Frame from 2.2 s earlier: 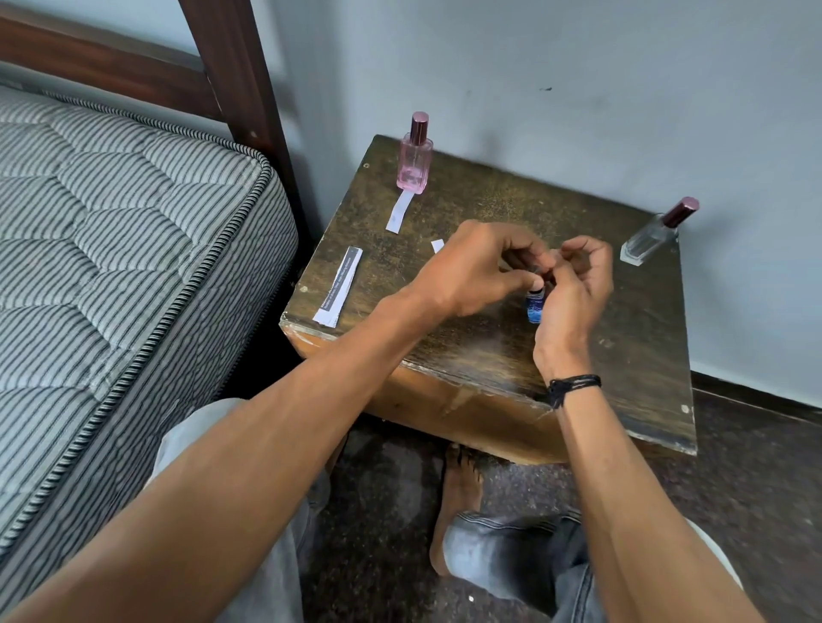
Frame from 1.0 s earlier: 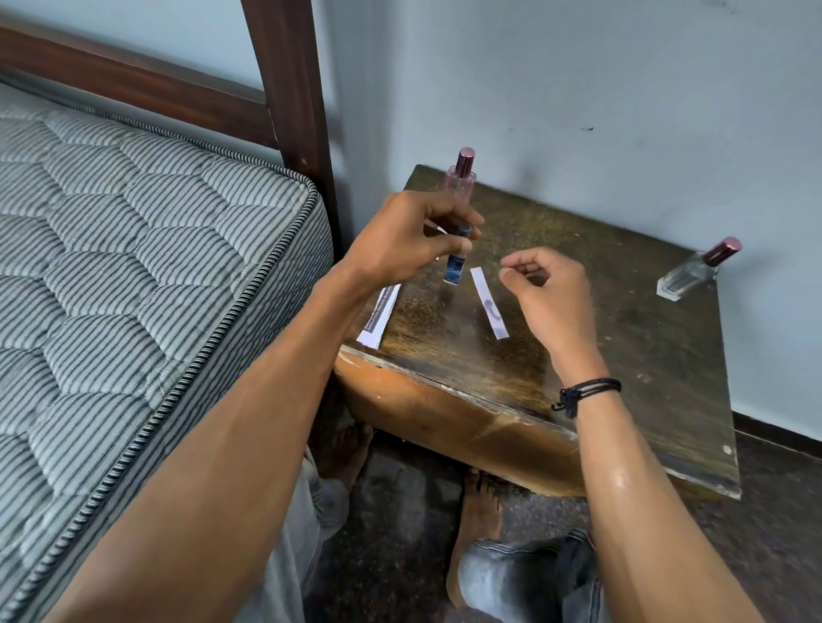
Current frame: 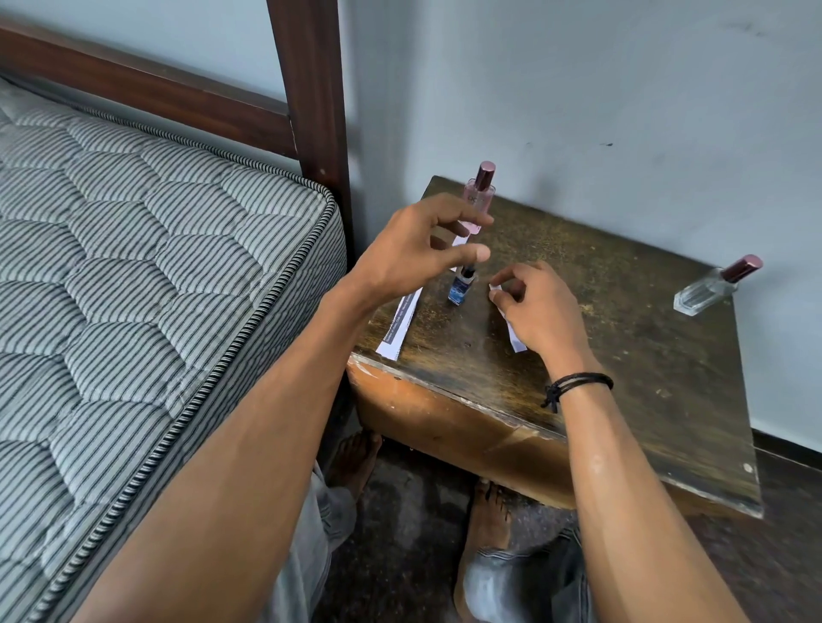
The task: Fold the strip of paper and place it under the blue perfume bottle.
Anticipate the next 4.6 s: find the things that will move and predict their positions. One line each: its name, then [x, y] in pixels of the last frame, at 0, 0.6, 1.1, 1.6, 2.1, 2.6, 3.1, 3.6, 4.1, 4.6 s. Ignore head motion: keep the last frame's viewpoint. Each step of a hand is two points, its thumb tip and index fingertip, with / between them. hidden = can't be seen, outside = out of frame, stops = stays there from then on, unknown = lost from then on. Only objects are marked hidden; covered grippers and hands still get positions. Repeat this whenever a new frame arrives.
white paper strip with a wet stain: [510, 322] [512, 325] [523, 315] [591, 267] [580, 285] [584, 294] stops
left hand: [487, 252]/[488, 225] [472, 229]/[472, 219] [471, 228]/[473, 220] [574, 279]/[589, 273] [545, 334]/[553, 306] [571, 343]/[568, 316] [573, 338]/[568, 316] [572, 337]/[565, 316] [567, 328]/[556, 313] [564, 328]/[554, 313]
right hand: [493, 287]/[494, 284] [495, 288]/[495, 287] [523, 271]/[525, 271] [603, 234]/[615, 230] [578, 272]/[594, 250] [574, 280]/[583, 256] [585, 274]/[582, 261] [579, 271]/[582, 262] [575, 269]/[576, 263] [576, 269]/[574, 264]

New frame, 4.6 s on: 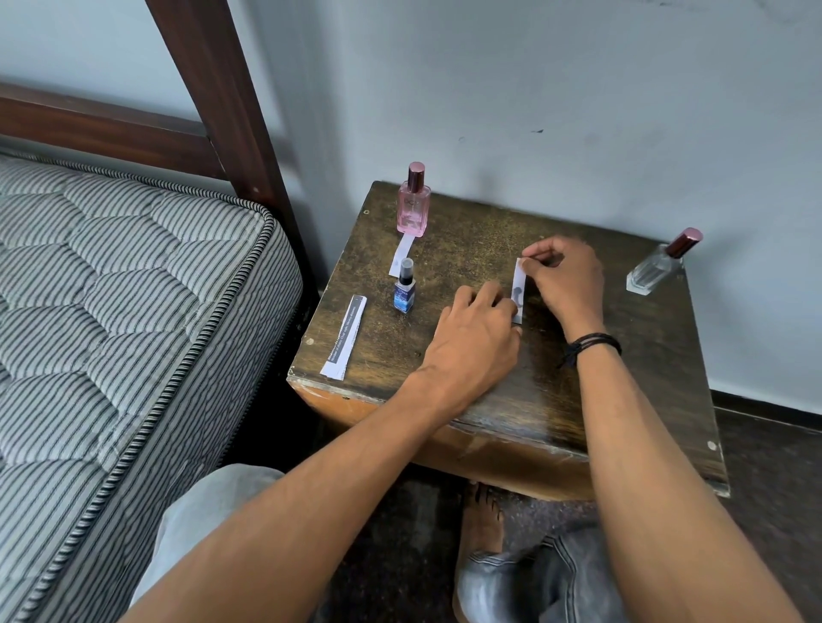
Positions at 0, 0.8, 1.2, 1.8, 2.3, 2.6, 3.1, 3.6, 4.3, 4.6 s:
small blue perfume bottle: [405, 289] [405, 289] [405, 289] [413, 287] [531, 235] stops
left hand: [513, 324]/[504, 310] [451, 196]/[451, 201] [340, 171]/[390, 235] [385, 202]/[404, 268] [475, 276]/[482, 243] [500, 291]/[507, 242] [502, 292]/[516, 252] [503, 280]/[514, 260] stops
right hand: [524, 261]/[522, 256] [521, 238]/[518, 239] [435, 314]/[419, 276] [404, 310]/[412, 287] [519, 251]/[514, 236] [530, 260]/[527, 243] [524, 265]/[526, 248] stops

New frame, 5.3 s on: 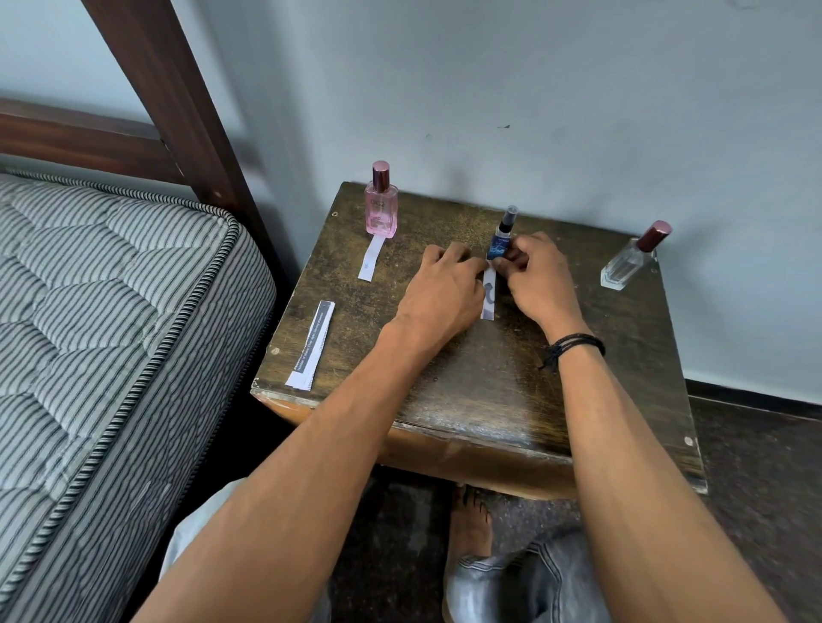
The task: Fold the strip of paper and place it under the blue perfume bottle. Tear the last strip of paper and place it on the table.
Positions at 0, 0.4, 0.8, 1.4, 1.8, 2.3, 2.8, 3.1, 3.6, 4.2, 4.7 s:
white paper strip with printed text: [311, 343] [311, 343] [311, 343] [311, 343] [311, 343] [311, 343] [311, 343] [313, 341] [311, 339] [345, 311] [335, 320]
left hand: [478, 271]/[480, 257] [479, 274]/[487, 259] [481, 274]/[487, 260] [481, 277]/[488, 262] [473, 265]/[482, 263] [388, 279]/[402, 276] [252, 272]/[268, 261] [265, 274]/[286, 265] [294, 300]/[305, 277] [300, 302]/[305, 286] [324, 300]/[330, 298]
right hand: [496, 260]/[498, 252] [498, 262]/[499, 249] [496, 261]/[499, 251] [499, 259]/[500, 250] [524, 260]/[513, 236] [491, 279]/[477, 283] [289, 387]/[302, 351] [282, 386]/[296, 346] [294, 361]/[298, 355] [362, 307]/[353, 290] [344, 316]/[338, 299]

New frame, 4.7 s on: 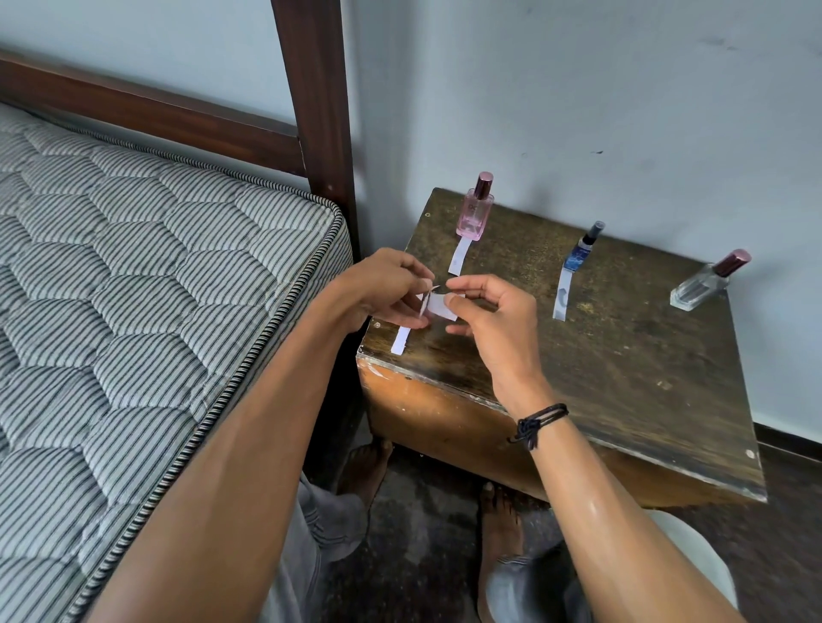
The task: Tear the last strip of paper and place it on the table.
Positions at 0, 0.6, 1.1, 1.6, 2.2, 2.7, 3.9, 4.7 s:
white paper strip with printed text: [433, 304] [421, 292] [412, 296] [416, 309] [407, 307] [402, 308] [389, 283] [413, 317]
plain white paper strip: hidden [451, 287] [455, 298] [451, 300] [477, 296] [484, 287] [561, 272] [508, 299]
left hand: [428, 285]/[431, 285] [418, 286]/[430, 256] [428, 293]/[444, 274] [435, 307]/[451, 292] [440, 297]/[455, 280] [426, 298]/[445, 279] [400, 267]/[420, 256] [420, 287]/[428, 279]
right hand: [449, 300]/[448, 285] [468, 292]/[465, 278] [446, 299]/[451, 281] [424, 315]/[433, 277] [458, 290]/[449, 274] [480, 281]/[480, 266] [556, 270]/[565, 259] [510, 301]/[515, 290]

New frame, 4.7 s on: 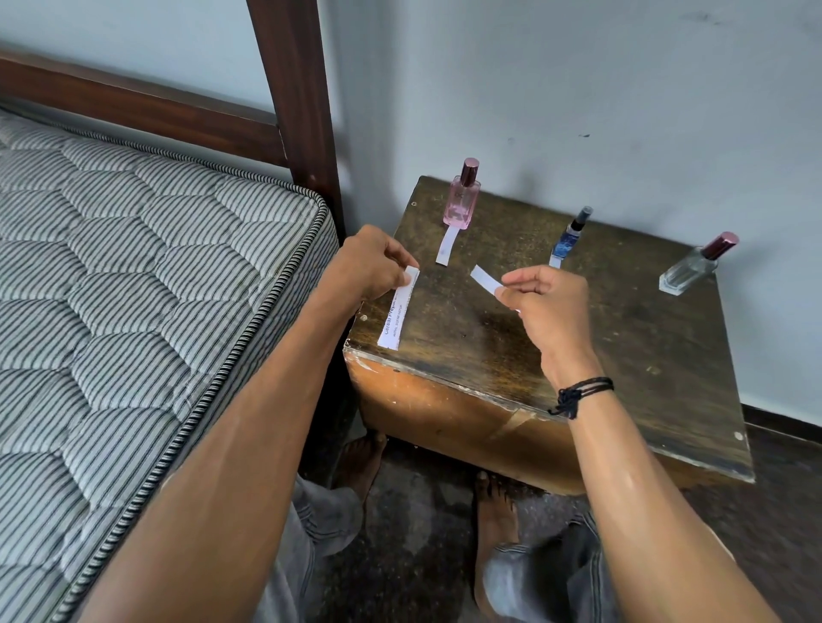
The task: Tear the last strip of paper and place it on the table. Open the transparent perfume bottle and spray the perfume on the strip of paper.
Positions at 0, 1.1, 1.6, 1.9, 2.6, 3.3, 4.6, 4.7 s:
plain white paper strip: [496, 288] [540, 311] [553, 335] [555, 346] stops
transparent glass perfume bottle: [686, 271] [686, 271] [686, 271] [686, 271] [686, 271] [693, 268] [563, 280] [562, 280]
metallic maroon perfume cap: [719, 245] [719, 245] [719, 245] [719, 245] [719, 245] [719, 246] [558, 244] [551, 232]
left hand: [406, 278]/[414, 270] [522, 286]/[515, 290] [528, 302]/[527, 303] [530, 312]/[530, 310] [526, 301]/[528, 301] [529, 296]/[524, 297] [561, 239]/[558, 220] [548, 225]/[543, 208]
right hand: [498, 289]/[503, 278] [538, 321]/[544, 304] [562, 350]/[563, 347] [562, 363]/[562, 360] [603, 334]/[603, 336] [667, 265]/[692, 257] [548, 293]/[563, 271] [546, 295]/[561, 274]

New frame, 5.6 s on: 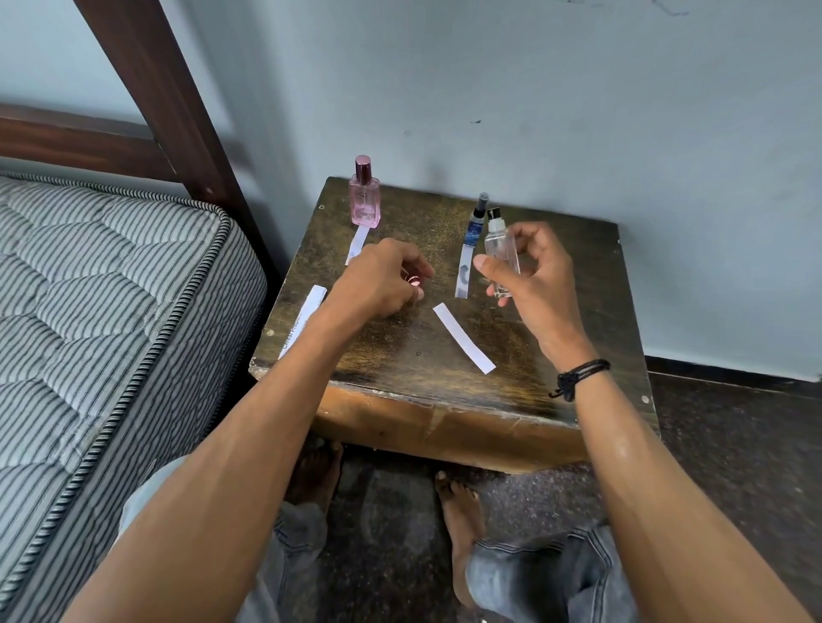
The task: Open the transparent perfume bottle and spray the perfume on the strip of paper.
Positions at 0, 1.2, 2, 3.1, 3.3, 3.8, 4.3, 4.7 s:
transparent glass perfume bottle: [502, 256] [508, 257] [508, 255] [505, 274] [501, 276] [520, 271] [499, 289] [475, 311]
left hand: [422, 295]/[433, 273] [448, 312]/[448, 304] [447, 307]/[455, 305] [452, 290]/[459, 287] [452, 290]/[459, 286] [450, 295]/[457, 291] [447, 288]/[458, 284] [446, 282]/[455, 279]
right hand: [476, 257]/[502, 238] [482, 261]/[506, 238] [484, 253]/[505, 235] [498, 244]/[499, 211] [493, 249]/[489, 221] [513, 243]/[494, 221] [485, 281]/[474, 254] [460, 320]/[448, 291]

